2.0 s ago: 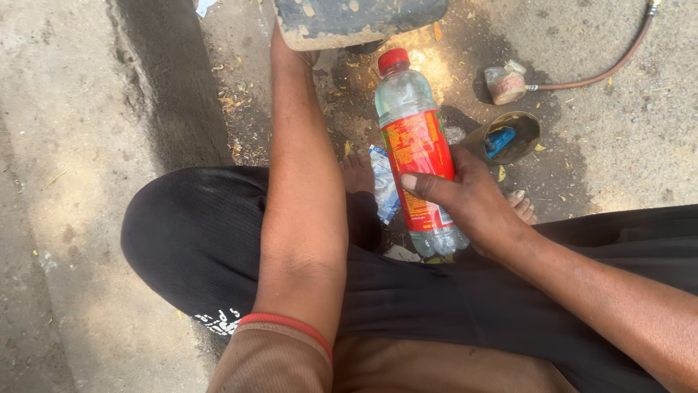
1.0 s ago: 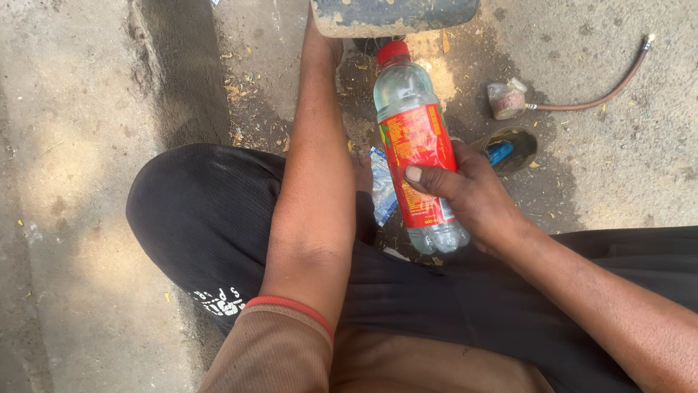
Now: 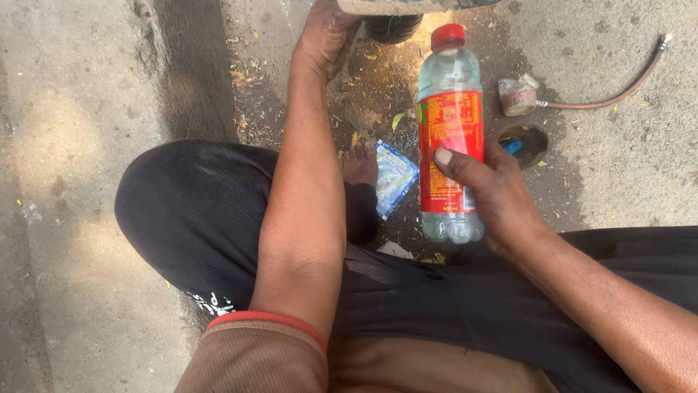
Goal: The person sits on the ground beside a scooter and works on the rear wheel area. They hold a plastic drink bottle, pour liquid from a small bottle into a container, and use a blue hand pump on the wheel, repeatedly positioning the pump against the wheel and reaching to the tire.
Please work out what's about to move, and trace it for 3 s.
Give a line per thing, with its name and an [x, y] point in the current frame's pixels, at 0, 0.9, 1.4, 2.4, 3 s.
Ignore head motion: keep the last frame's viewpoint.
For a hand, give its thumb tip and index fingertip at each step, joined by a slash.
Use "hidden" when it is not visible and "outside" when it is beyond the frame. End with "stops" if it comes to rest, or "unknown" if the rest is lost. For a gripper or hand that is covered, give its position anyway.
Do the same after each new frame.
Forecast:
clear plastic bottle with red label and cap: [450, 138] [439, 136] [451, 143] [455, 142] [437, 147]
left hand: [372, 6]/outside outside outside outside outside
right hand: [443, 154]/[444, 137] [435, 158]/[435, 136] [448, 159]/[448, 140] [446, 155]/[450, 141] [432, 166]/[435, 150]

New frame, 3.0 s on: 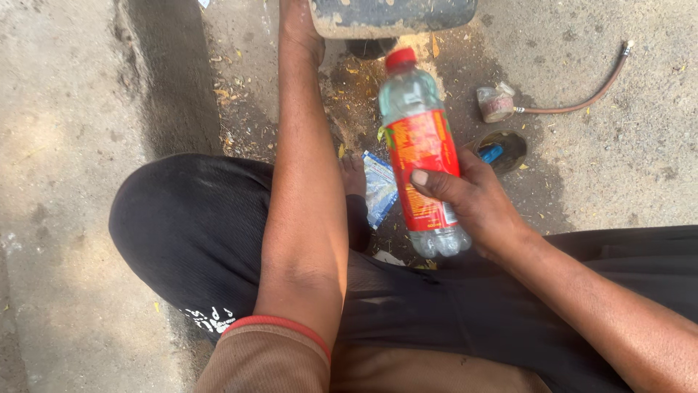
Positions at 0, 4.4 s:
clear plastic bottle with red label and cap: [422, 156] [441, 149]
right hand: [418, 175]/[420, 159] [432, 164]/[435, 147]

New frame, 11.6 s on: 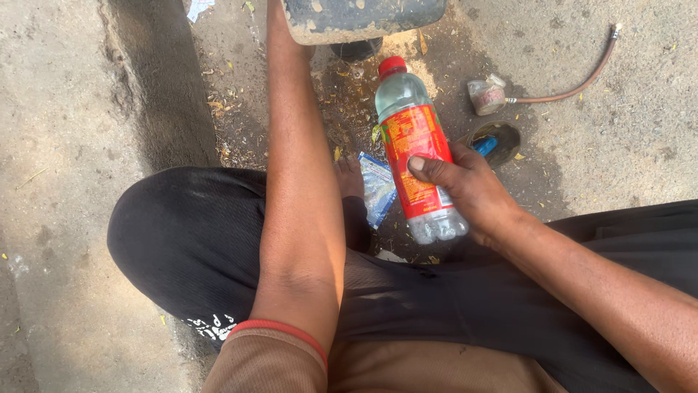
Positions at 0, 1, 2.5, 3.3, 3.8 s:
clear plastic bottle with red label and cap: [417, 153] [434, 146] [456, 125] [457, 121] [437, 135]
scooter wheel with black tire: [356, 49] [360, 44] [369, 10] stops
left hand: outside outside [357, 11]/outside outside outside
right hand: [415, 161]/[415, 153] [431, 154]/[433, 142] [457, 133]/[455, 124] [459, 129]/[459, 118] [441, 146]/[437, 127]

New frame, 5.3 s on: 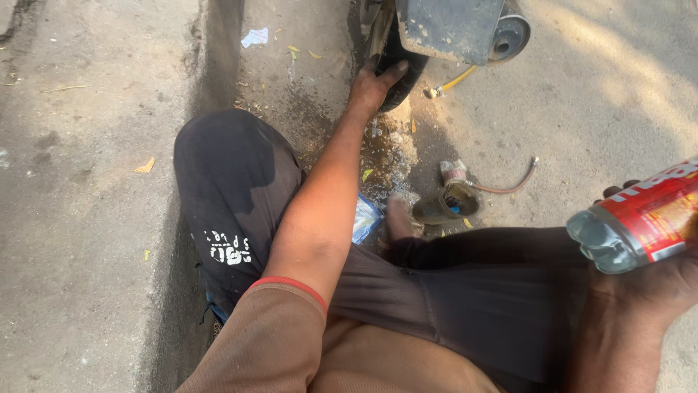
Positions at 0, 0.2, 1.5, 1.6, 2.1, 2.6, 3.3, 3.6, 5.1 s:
clear plastic bottle with red label and cap: [652, 216] [640, 193] [617, 294] [615, 299] [565, 234] [441, 160] [471, 175] [491, 180] [553, 327]
scooter wheel with black tire: [397, 63] [394, 59] [385, 98] [383, 100] [374, 105] [396, 88] [418, 73] [423, 81] [393, 83]
left hand: [410, 63]/[383, 50] [392, 62]/[380, 45] [389, 96]/[383, 79] [390, 96]/[382, 77] [373, 104]/[362, 79] [383, 110]/[372, 93] [442, 97]/[400, 57] [406, 70]/[406, 61] [408, 93]/[391, 62]
right hand: outside/[657, 200] [692, 212]/[648, 178] [650, 333]/[637, 315] [642, 329]/[639, 320] [585, 285]/[567, 269] [468, 188]/[450, 181] [498, 210]/[496, 195] [522, 215]/[517, 201] [512, 337]/[526, 340]

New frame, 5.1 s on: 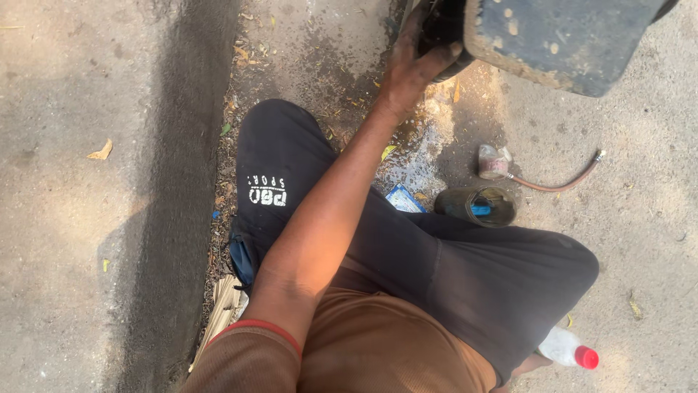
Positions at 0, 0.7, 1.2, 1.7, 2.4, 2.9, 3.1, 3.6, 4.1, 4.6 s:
clear plastic bottle with red label and cap: [561, 346] [565, 353] [565, 353] [565, 353] [565, 353] [565, 353] [565, 353] [565, 353] [583, 317] [666, 350]
blue T-handled tool: [481, 210] [481, 210] [481, 210] [475, 202] [503, 200] [631, 304] outside outside outside outside
scooter wheel with black tire: [442, 33] [418, 53] [403, 65] [417, 66] [448, 45] [466, 64] [478, 67] [501, 50] [512, 39] [509, 50]
right hand: [511, 327]/[526, 332] [499, 369]/[498, 369] [471, 203]/[475, 198] [479, 181]/[488, 186] [551, 191]/[543, 191] outside outside [579, 356]/[574, 352] [577, 330]/[582, 320] outside

